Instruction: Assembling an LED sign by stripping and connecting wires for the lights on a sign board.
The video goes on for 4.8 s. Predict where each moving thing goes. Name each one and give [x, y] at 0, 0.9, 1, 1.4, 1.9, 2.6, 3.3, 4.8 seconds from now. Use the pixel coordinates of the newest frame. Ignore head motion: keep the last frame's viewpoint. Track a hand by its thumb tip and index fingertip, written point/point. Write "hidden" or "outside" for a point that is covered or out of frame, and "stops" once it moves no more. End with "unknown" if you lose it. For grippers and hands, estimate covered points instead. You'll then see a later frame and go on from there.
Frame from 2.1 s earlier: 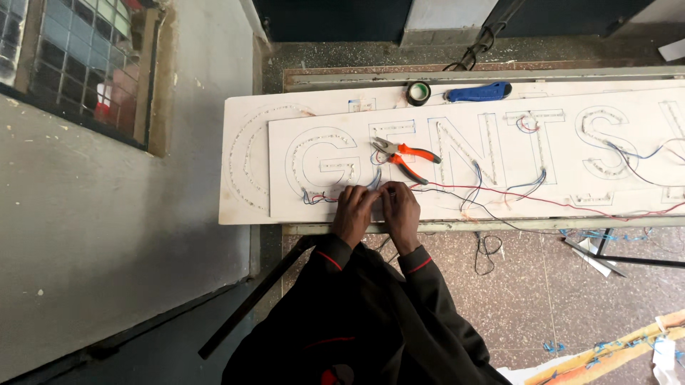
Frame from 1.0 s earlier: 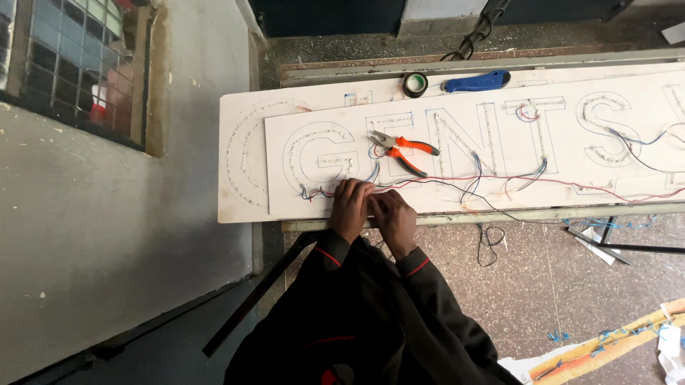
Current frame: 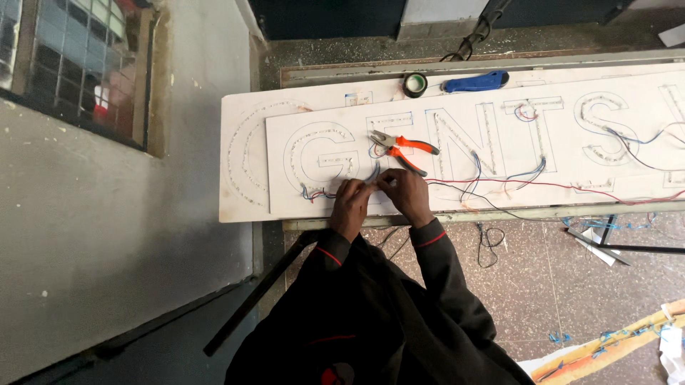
right hand: [379, 183]/[382, 183] [370, 196]/[373, 194] [371, 196]/[372, 196] [374, 193]/[376, 195] [375, 185]/[378, 187] [377, 191]/[373, 188] [381, 191]/[380, 181] [385, 183]/[383, 179]

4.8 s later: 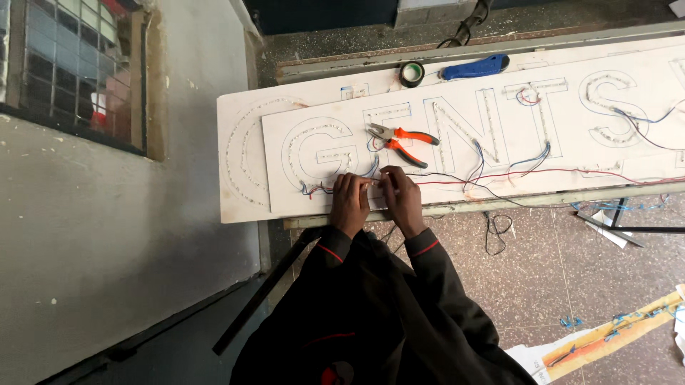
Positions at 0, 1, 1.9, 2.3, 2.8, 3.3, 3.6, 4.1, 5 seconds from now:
left hand: [367, 184]/[369, 183] [366, 187]/[371, 184] [362, 194]/[362, 189] [347, 190]/[351, 183] [344, 189]/[344, 180] [366, 184]/[364, 178] [384, 190]/[377, 189] [375, 190]/[373, 191] [379, 196]/[377, 192]
right hand: [384, 176]/[381, 172] [377, 185]/[377, 179] [383, 177]/[385, 179] [378, 187]/[381, 181] [379, 189]/[379, 172] [394, 188]/[392, 182] [387, 191]/[388, 186] [358, 175]/[359, 171] [384, 195]/[386, 193]

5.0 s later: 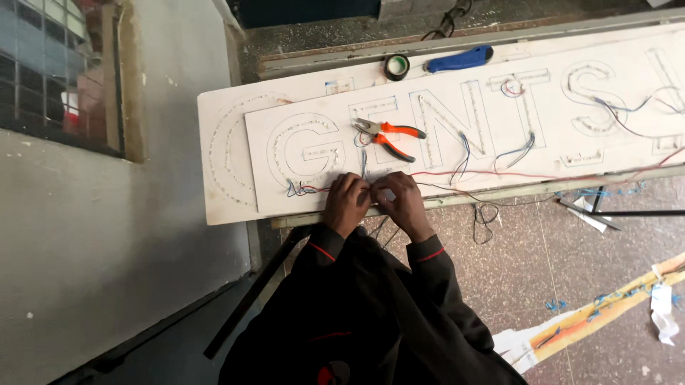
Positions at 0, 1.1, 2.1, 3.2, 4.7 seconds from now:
left hand: [369, 193]/[367, 189] [366, 185]/[365, 171] [369, 179]/[369, 181] [363, 190]/[371, 182] [369, 188]/[369, 185]
right hand: [374, 191]/[376, 190] [385, 181]/[383, 178] [373, 180]/[373, 178] [366, 195]/[367, 194] [374, 178]/[375, 174]

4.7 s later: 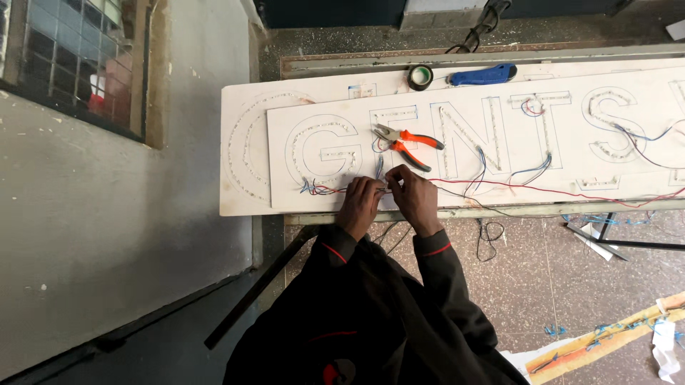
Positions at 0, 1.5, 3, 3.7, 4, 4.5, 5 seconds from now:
right hand: [388, 181]/[391, 178] [387, 181]/[388, 183] [385, 187]/[389, 188] [387, 178]/[390, 179] [388, 187]/[389, 185] [377, 191]/[380, 189] [387, 183]/[389, 184]

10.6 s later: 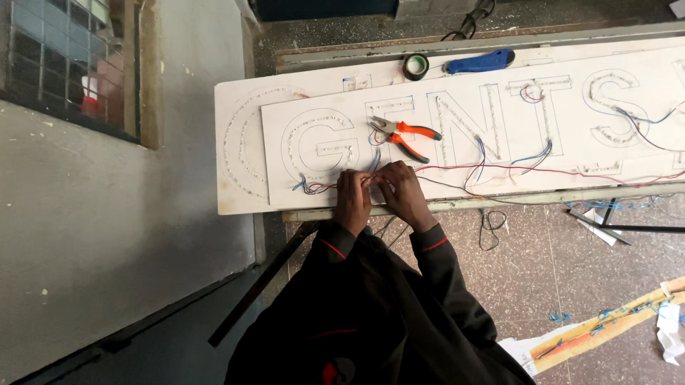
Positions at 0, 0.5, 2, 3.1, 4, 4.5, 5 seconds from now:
long red wire: [483, 166] [484, 169] [483, 168] [486, 165] [571, 173] [524, 168] [534, 170]
long black wire: [471, 192] [471, 189] [471, 193] [476, 179] [562, 187] [500, 173] [489, 175]
short blue lead wires: [376, 160] [376, 158] [375, 160] [377, 188] stops
left hand: [369, 179]/[371, 177] [370, 177]/[370, 178] [369, 177]/[367, 178] [369, 184]/[367, 182] [433, 194]/[430, 198] [401, 173]/[408, 167] [465, 171]/[467, 164]
right hand: [376, 180]/[374, 181] [377, 179]/[378, 174] [374, 180]/[374, 176] [410, 172]/[411, 173] [489, 180]/[488, 181] [500, 170]/[484, 161] [489, 172]/[482, 170]

